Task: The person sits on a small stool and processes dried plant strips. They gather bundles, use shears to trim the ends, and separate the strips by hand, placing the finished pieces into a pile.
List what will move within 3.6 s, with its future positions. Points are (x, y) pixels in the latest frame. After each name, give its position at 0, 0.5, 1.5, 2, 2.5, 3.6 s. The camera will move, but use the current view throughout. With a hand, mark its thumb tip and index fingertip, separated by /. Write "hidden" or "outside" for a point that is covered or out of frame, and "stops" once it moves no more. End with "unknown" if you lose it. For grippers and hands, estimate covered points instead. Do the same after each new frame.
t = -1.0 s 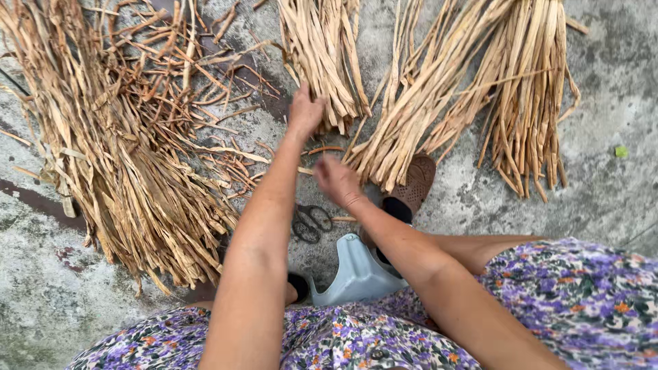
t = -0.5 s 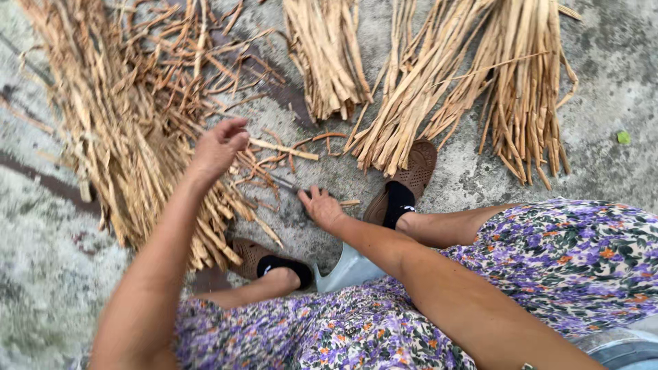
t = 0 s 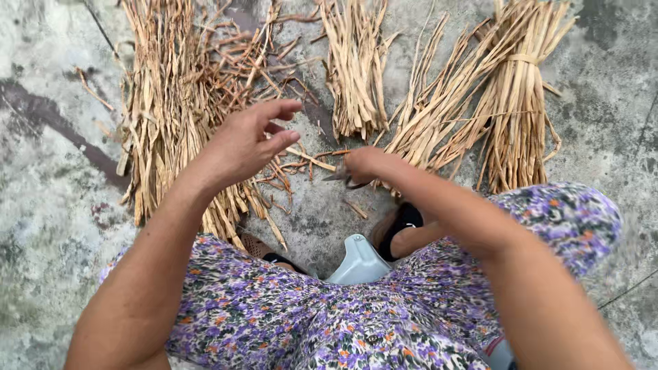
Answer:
black-handled metal shears: (347, 175) (567, 101) (467, 194) (537, 85) (597, 81) (486, 120)
left hand: (296, 134)/(296, 107) (355, 171)/(363, 150) (409, 205)/(423, 178) (317, 139)/(316, 118) (348, 124)/(356, 98) (399, 133)/(387, 98)
right hand: (357, 178)/(359, 176) (545, 109)/(551, 93) (454, 191)/(453, 186) (512, 82)/(500, 70) (541, 93)/(552, 56) (461, 119)/(476, 116)

